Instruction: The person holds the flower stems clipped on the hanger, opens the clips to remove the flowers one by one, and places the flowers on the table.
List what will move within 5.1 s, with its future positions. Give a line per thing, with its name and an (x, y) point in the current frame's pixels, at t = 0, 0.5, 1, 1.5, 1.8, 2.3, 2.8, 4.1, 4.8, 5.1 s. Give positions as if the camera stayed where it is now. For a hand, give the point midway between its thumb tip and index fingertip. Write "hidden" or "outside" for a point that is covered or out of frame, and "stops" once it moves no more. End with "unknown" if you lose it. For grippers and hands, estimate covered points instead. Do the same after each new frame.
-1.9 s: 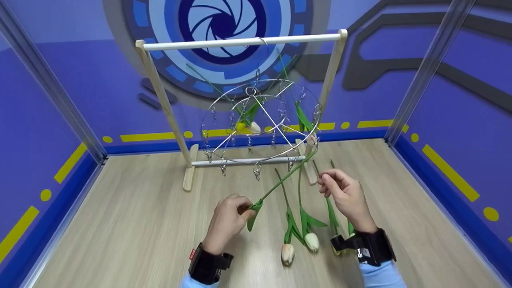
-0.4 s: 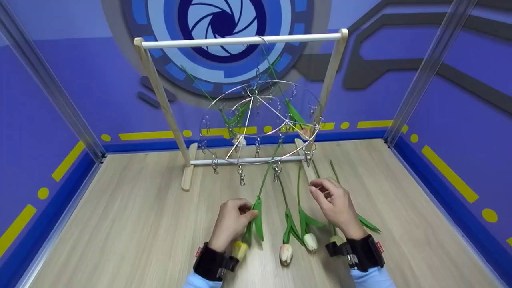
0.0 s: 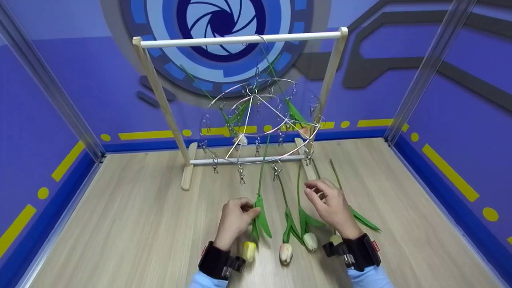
pale yellow tulip: (259, 199) (263, 202) (263, 208) (263, 212) (263, 214) (263, 215) (263, 215) (266, 233) stops
left hand: (262, 212) (264, 216) (266, 219) (266, 223) (265, 225) (264, 226) (263, 226) (263, 215) (277, 207) (280, 198)
right hand: (308, 190) (303, 194) (299, 197) (297, 201) (297, 202) (296, 202) (297, 202) (303, 198) (318, 183) (328, 168)

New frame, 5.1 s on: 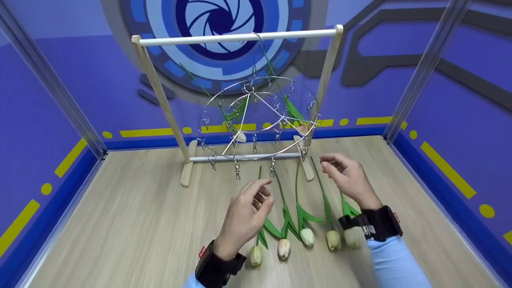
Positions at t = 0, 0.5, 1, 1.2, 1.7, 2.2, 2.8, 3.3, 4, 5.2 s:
pale pink tulip: (287, 102) (287, 102) (287, 102) (287, 102) (287, 102) (287, 102) (287, 102) (287, 102) (290, 146) (278, 152)
round metal clip hanger: (258, 118) (258, 118) (257, 118) (256, 118) (252, 117) (250, 116) (253, 115) (248, 115) (247, 115) (243, 117)
left hand: (275, 193) (279, 171) (272, 170) (266, 171) (242, 165) (251, 162) (248, 157) (230, 156) (216, 150) (271, 178)
right hand: (324, 164) (328, 129) (319, 121) (316, 124) (306, 135) (286, 146) (284, 149) (314, 139) (305, 136) (290, 155)

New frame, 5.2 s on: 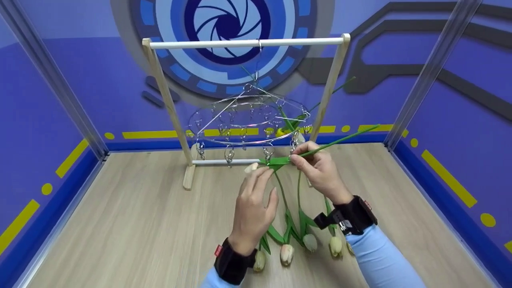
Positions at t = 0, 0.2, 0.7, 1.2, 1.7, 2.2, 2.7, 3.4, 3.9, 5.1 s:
pale pink tulip: (300, 157) (294, 156) (265, 163) (250, 173) (247, 172) (247, 171) (250, 170) (251, 167) (249, 166) (246, 167)
round metal clip hanger: (250, 121) (246, 121) (236, 120) (250, 118) (246, 118) (241, 119) (249, 118) stops
left hand: (277, 182) (277, 178) (271, 179) (264, 182) stops
right hand: (296, 160) (290, 162) (274, 173) (272, 175) (271, 161) (266, 160) (269, 160) (268, 159) (267, 162) (266, 166)

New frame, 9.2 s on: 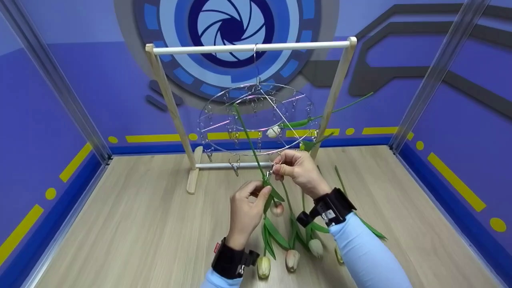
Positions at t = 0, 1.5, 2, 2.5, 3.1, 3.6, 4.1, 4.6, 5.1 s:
pale pink tulip: (264, 176) (264, 177) (264, 177) (263, 176) (264, 176) (262, 180) (255, 189) (250, 196) (252, 201)
left hand: (273, 189) (273, 190) (272, 190) (272, 190) (272, 191) (266, 192) (259, 199) (254, 205) (254, 209)
right hand: (276, 170) (277, 168) (277, 167) (282, 159) (292, 152) (298, 156) (300, 159) (301, 169) (307, 180)

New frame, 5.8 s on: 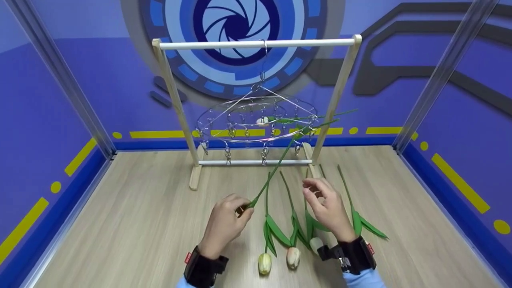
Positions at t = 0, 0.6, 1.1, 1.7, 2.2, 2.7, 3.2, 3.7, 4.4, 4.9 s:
pale pink tulip: (254, 201) (254, 201) (251, 202) (249, 205) (248, 210) (247, 215) stops
left hand: (256, 211) (254, 212) (254, 211) (253, 215) (251, 219) (250, 224) stops
right hand: (306, 188) (305, 190) (302, 192) (297, 196) (290, 201) (286, 205) (282, 209) stops

